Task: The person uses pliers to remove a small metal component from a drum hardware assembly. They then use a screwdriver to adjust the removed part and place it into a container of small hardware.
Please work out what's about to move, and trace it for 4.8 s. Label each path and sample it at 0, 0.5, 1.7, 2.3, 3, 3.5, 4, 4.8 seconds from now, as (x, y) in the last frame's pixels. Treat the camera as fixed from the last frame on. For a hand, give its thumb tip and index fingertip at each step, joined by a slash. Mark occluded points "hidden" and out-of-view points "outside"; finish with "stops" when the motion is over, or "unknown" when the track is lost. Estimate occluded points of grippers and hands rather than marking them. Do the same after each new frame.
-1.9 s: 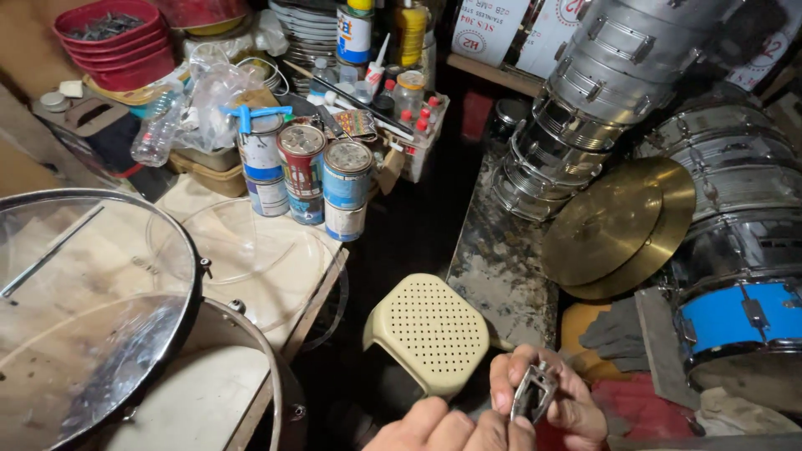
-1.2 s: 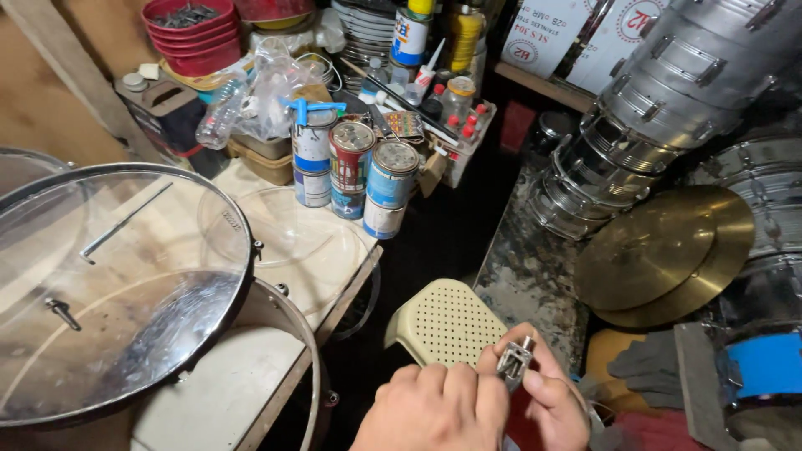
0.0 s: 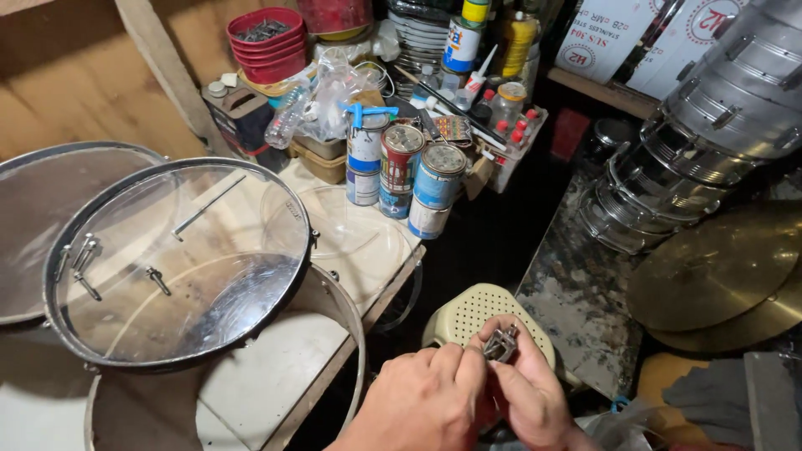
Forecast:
chrome drum lug bracket: (499, 345) (475, 346) (431, 348) (416, 345) (408, 338) (400, 351) (389, 342) (285, 379)
left hand: (471, 384)/(466, 376) (453, 401)/(449, 374) (417, 380)/(409, 377) (402, 382)/(402, 394) (394, 376)/(391, 370) (392, 388)/(386, 381) (386, 376)/(380, 376) (286, 409)/(271, 409)
right hand: (489, 363)/(485, 337) (470, 374)/(456, 346) (445, 324)/(418, 352) (431, 324)/(405, 345) (422, 315)/(396, 340) (407, 330)/(396, 356) (406, 315)/(385, 332) (287, 343)/(277, 375)

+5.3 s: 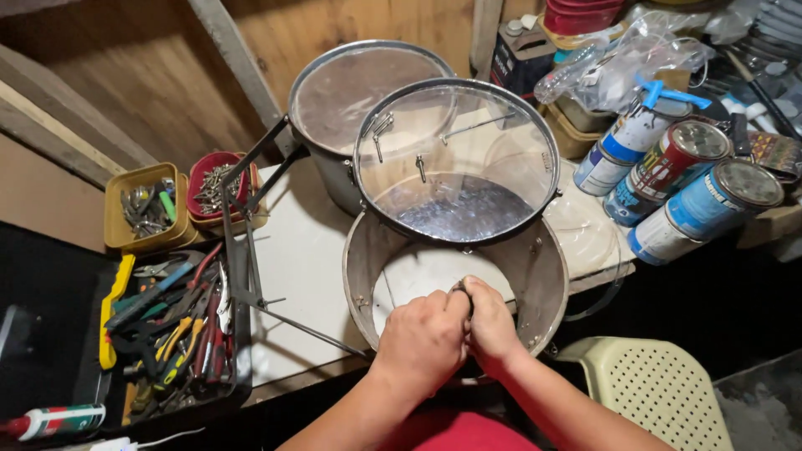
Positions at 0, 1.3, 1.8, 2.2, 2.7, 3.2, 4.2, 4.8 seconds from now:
chrome drum lug bracket: (464, 298) (476, 313) (470, 302) (474, 307) (475, 307) (480, 307) (468, 311) (483, 304)
left hand: (462, 320)/(456, 315) (464, 329)/(458, 324) (470, 321)/(467, 331) (462, 325)/(460, 326) (468, 326)/(461, 321) (469, 326)/(461, 317) (451, 313)/(446, 315) (449, 319)/(430, 325)
right hand: (469, 282)/(473, 306) (477, 288)/(468, 318) (481, 286)/(462, 299) (494, 285)/(459, 298) (492, 287)/(472, 312) (496, 288)/(472, 304) (470, 290)/(474, 334) (484, 288)/(472, 302)

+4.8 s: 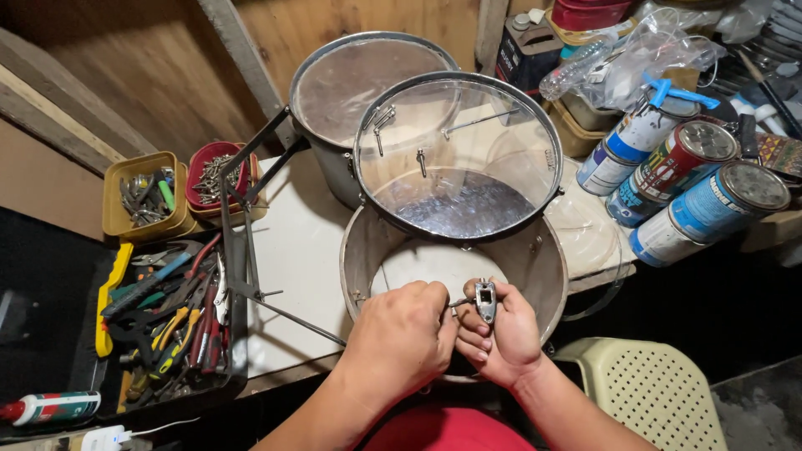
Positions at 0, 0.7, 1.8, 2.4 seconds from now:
thin metal screwdriver: (456, 303) (472, 319) hidden hidden
left hand: (450, 314)/(430, 320) (465, 332)/(451, 331) (473, 319)/(470, 302) (480, 334)/(474, 296)
right hand: (486, 284)/(474, 298) (490, 287)/(469, 303) (501, 286)/(474, 303) (510, 302)/(480, 298)

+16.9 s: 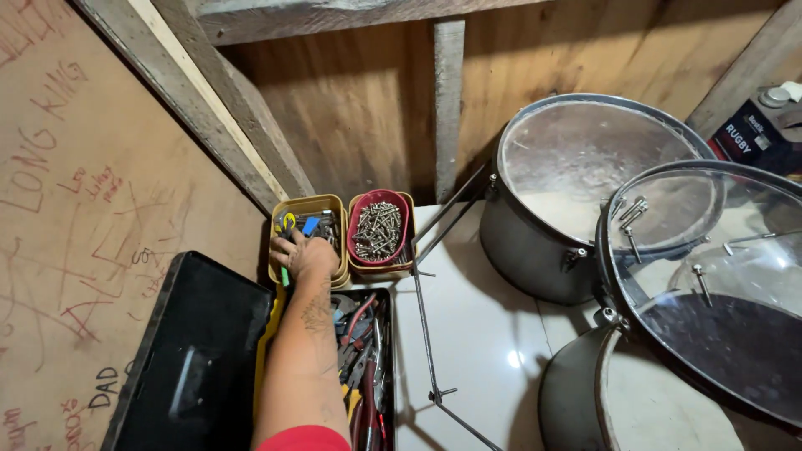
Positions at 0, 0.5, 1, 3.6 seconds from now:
thin metal screwdriver: hidden hidden (391, 270) (413, 417)
left hand: (323, 247)/(313, 245) (341, 231)/(340, 229) (393, 273)/(395, 264) (407, 424)/(404, 431)

